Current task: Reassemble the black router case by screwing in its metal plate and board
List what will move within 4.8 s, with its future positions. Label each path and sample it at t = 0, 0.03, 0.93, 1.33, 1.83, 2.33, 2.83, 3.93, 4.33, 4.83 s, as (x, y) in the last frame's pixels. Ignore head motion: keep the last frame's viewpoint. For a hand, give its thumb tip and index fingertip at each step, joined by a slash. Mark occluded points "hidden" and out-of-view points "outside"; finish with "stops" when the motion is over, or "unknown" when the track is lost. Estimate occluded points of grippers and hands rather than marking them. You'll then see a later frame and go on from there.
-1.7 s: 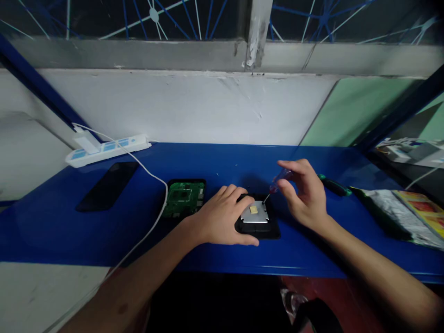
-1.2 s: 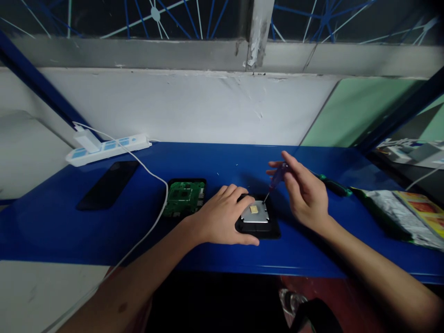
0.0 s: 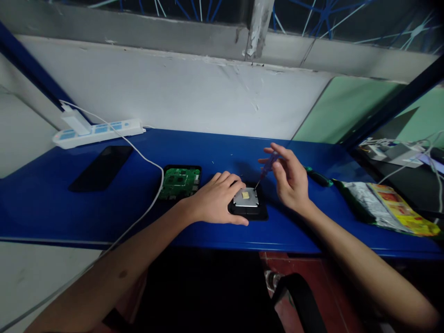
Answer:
small screwdriver with clear purple and red handle: (265, 171) (265, 171) (266, 172) (266, 172) (265, 171) (264, 171) (264, 172) (248, 157) (255, 161) (277, 182)
left hand: (248, 226)/(246, 190) (248, 226)/(246, 190) (249, 227)/(242, 193) (248, 227)/(243, 193) (249, 226)/(243, 193) (249, 226)/(242, 193) (248, 225)/(244, 192) (251, 234)/(244, 201) (251, 233)/(244, 200) (248, 226)/(241, 197)
right hand: (276, 165)/(272, 146) (276, 165)/(272, 146) (271, 167)/(273, 146) (272, 167)/(271, 148) (275, 166)/(277, 143) (274, 167)/(274, 145) (265, 167)/(268, 151) (245, 161)/(250, 145) (260, 156)/(270, 142) (286, 172)/(291, 162)

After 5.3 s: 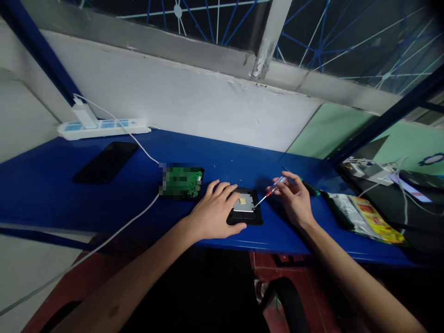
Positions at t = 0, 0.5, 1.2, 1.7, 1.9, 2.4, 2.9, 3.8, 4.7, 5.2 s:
small screwdriver with clear purple and red handle: (271, 191) (272, 192) (272, 191) (273, 191) (274, 190) (260, 186) stops
left hand: (245, 226)/(240, 200) (245, 226)/(240, 200) (248, 236)/(253, 211) (247, 234)/(253, 211) (246, 233)/(252, 211) (244, 230)/(252, 211) (243, 227)/(252, 211) (244, 227)/(251, 211) (246, 227)/(243, 192) (246, 227)/(243, 193)
right hand: (278, 182)/(282, 175) (279, 183)/(283, 175) (279, 182)/(285, 173) (281, 184)/(287, 174) (281, 186)/(289, 173) (259, 186)/(258, 167) (265, 184)/(267, 167) (266, 181)/(270, 165) (264, 187)/(269, 168) (262, 187)/(268, 168)

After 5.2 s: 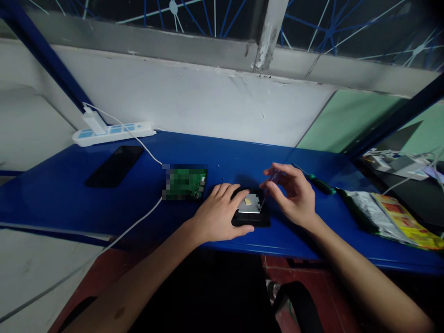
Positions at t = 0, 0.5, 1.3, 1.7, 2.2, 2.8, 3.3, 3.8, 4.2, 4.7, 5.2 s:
right hand: (268, 187)/(273, 166) (279, 186)/(276, 165) (280, 186)/(275, 165) (270, 189)/(274, 172) (269, 189)/(274, 172) (279, 183)/(278, 161) (280, 185)/(278, 163) (278, 189)/(274, 170) (283, 184)/(279, 164) (286, 184)/(282, 163) (284, 188)/(274, 173)

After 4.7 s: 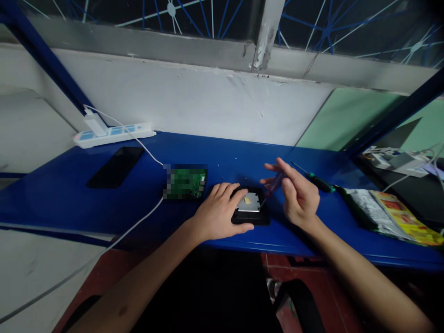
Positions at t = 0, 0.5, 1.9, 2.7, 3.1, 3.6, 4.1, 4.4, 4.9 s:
small screwdriver with clear purple and red handle: (271, 187) (270, 191) (272, 191) (273, 189) (246, 169) (244, 171) (255, 175) (254, 179) (254, 181)
left hand: (252, 227)/(248, 192) (252, 228)/(247, 192) (252, 228)/(247, 192) (252, 231)/(245, 190) (246, 217)/(235, 193) (239, 213)/(231, 198) stops
right hand: (284, 182)/(279, 161) (282, 186)/(273, 171) (278, 187)/(275, 175) (273, 185)/(278, 168) (251, 171)/(258, 162) (251, 171)/(260, 163) (267, 163)/(272, 157) (262, 166)/(267, 161) (260, 167)/(263, 162)

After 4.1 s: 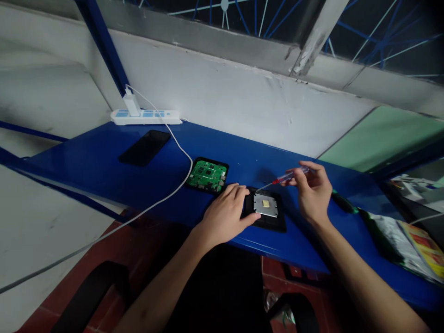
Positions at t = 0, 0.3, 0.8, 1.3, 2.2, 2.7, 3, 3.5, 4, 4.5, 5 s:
small screwdriver with clear purple and red handle: (280, 179) (279, 183) (277, 185) (278, 186) (279, 185) (280, 185) (280, 185) (279, 186) (270, 184) stops
left hand: (258, 216)/(250, 197) (258, 216)/(252, 197) (258, 217)/(252, 198) (258, 218)/(253, 200) (259, 219)/(256, 206) (259, 220)/(255, 205) (258, 219)/(255, 205) (258, 219)/(255, 205) (258, 219)/(254, 205) (258, 219)/(253, 204) (262, 236)/(252, 206)
right hand: (296, 170)/(302, 165) (291, 172)/(296, 168) (288, 172)/(291, 168) (290, 172)/(292, 168) (290, 172)/(293, 167) (292, 172)/(295, 168) (291, 173)/(295, 168) (292, 176)/(295, 166) (276, 179)/(276, 159) (279, 184)/(284, 160) (281, 183)/(283, 162)

